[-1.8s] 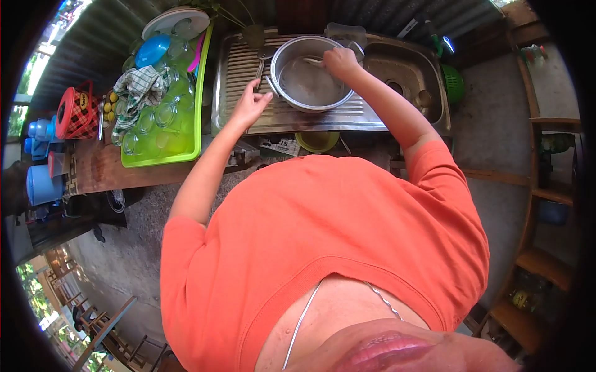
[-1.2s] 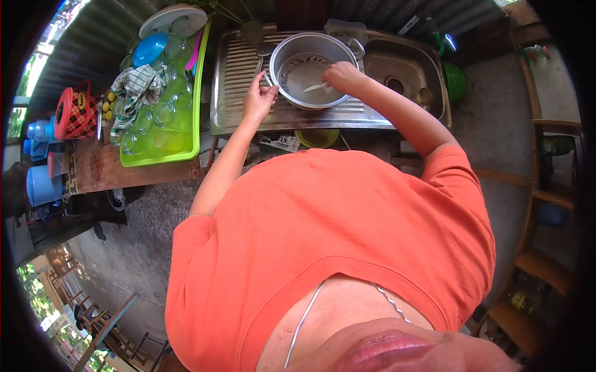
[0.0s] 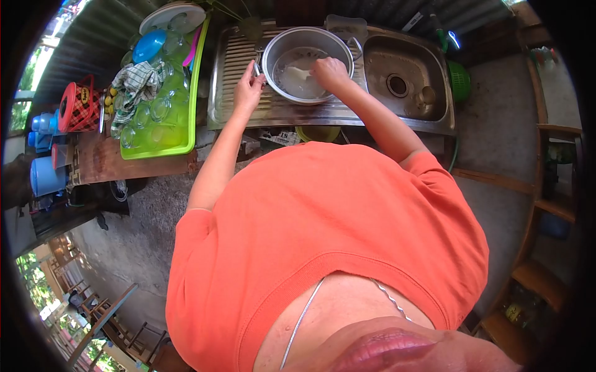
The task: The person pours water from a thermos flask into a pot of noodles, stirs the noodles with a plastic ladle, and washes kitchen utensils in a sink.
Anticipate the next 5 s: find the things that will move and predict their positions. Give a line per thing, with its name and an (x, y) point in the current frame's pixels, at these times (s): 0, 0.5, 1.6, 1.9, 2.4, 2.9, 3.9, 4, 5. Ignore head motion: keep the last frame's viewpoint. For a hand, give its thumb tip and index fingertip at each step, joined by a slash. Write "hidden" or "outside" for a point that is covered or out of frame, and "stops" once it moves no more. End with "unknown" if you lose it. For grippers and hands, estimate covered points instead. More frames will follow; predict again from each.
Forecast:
white plastic ladle: (303, 73) (314, 84) (302, 84) (314, 58) (304, 78) (307, 70) (331, 57) (329, 57) (308, 79)
left hand: (264, 75)/(253, 62) (250, 104)/(242, 94) unknown
right hand: (316, 72)/(318, 73) (327, 78)/(329, 78) (313, 79)/(312, 80) (324, 59)/(325, 57) (316, 74)/(316, 74) (320, 68)/(321, 68) (345, 59)/(345, 58) (343, 60)/(342, 59) (325, 72)/(320, 73)

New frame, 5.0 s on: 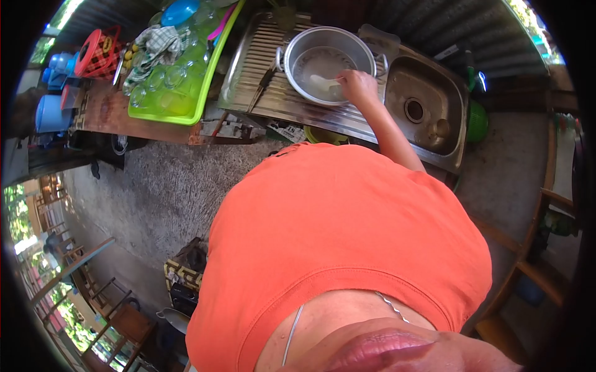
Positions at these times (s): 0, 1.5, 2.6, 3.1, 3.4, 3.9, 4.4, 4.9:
white plastic ladle: (327, 83) (331, 82) (322, 74) (319, 70) (317, 64) (336, 71) (329, 73) (329, 69)
right hand: (345, 80)/(341, 79) (343, 88)/(339, 85) (333, 69)/(335, 72) (342, 66)/(341, 69) (338, 60)/(338, 62) (350, 67)/(351, 66) (343, 72)/(339, 69) (342, 71)/(338, 69)

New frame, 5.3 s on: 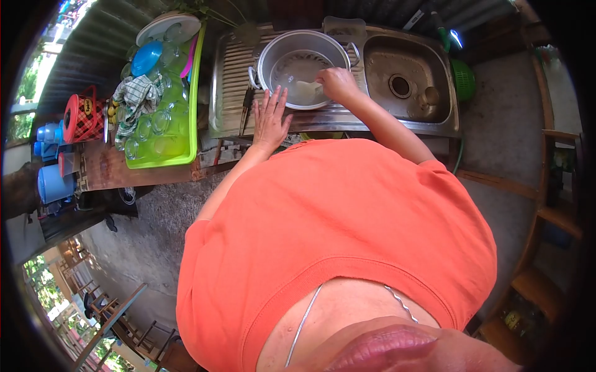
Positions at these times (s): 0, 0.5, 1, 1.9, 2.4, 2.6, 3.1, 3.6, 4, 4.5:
white plastic ladle: (310, 86) (307, 64) (308, 90) (299, 77) (324, 84) (314, 66) (304, 86) (295, 83) (306, 85) (302, 88)
right hand: (324, 82)/(320, 80) (321, 65)/(316, 63) (314, 85)/(312, 83) (311, 72)/(310, 72) (332, 77)/(332, 77) (328, 64)/(326, 64) (317, 81)/(317, 83) (306, 77)/(307, 77) (313, 83)/(313, 80) (307, 80)/(308, 78)

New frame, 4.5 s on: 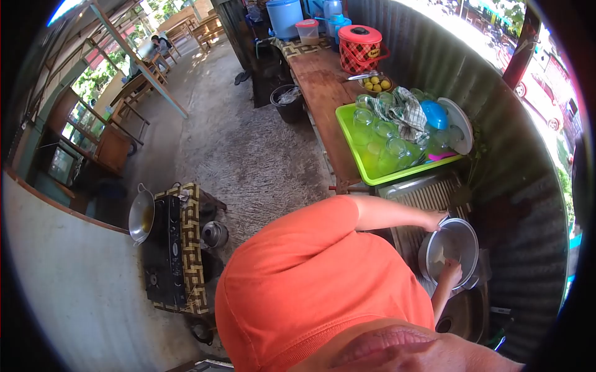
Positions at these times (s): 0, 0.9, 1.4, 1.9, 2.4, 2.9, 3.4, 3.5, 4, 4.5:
white plastic ladle: (441, 259) (443, 264) (438, 263) (465, 254) (452, 259) (440, 257) (442, 255) (443, 254) (452, 252) (448, 252)
left hand: (439, 232)/(447, 212) (441, 229)/(449, 211) (447, 236)/(451, 229) (431, 242)/(438, 215) (428, 249)/(434, 224) (427, 250)/(432, 225) (427, 250)/(432, 225) (427, 250)/(432, 225) (427, 250)/(433, 225) (430, 250)/(439, 226)
right hand: (448, 261)/(449, 261) (450, 267)/(451, 266) (448, 264)/(449, 265) (468, 267)/(468, 264) (457, 271)/(455, 268) (447, 264)/(446, 263) (451, 266)/(448, 265) (452, 265)/(449, 264) (458, 266)/(455, 265) (456, 262)/(455, 262)

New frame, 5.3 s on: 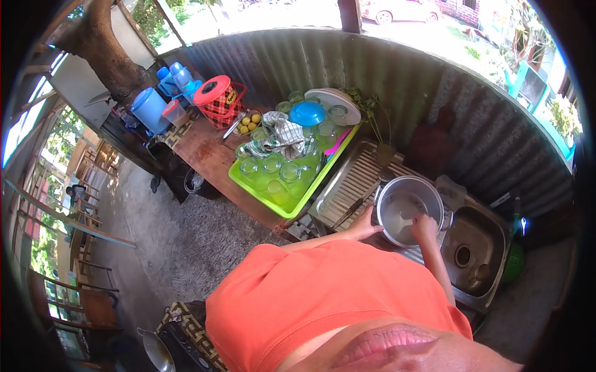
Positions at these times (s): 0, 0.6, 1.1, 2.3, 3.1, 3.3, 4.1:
white plastic ladle: (403, 222) (419, 222) (401, 219) (418, 212) (417, 203) (415, 210) (401, 222)
right hand: (415, 220)/(415, 220) (429, 222)/(427, 221) (407, 219)/(408, 220) (422, 216)/(423, 218) (424, 206)/(423, 206) (419, 210)/(421, 209) (413, 216)/(414, 222)

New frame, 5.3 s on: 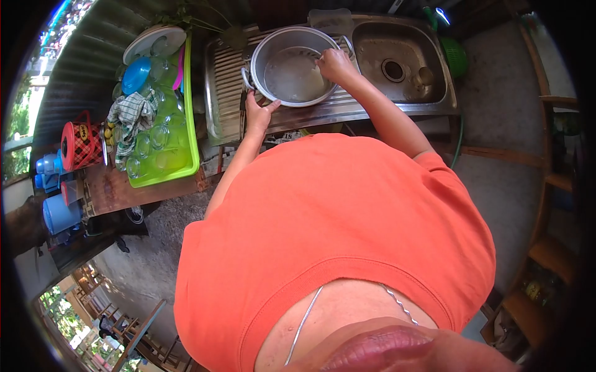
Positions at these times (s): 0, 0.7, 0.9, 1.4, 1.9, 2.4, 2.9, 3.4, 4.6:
white plastic ladle: (315, 67) (295, 75) (301, 55) (299, 76) (290, 81) (288, 74) (287, 73) (290, 71) (292, 76)
right hand: (317, 61)/(324, 63) (302, 65)/(305, 69) (308, 51)/(310, 51) (303, 64)/(309, 64) (301, 64)/(305, 70) (306, 56)/(308, 62) (309, 56)/(309, 62) (313, 57)/(312, 64) (296, 65)/(301, 69)

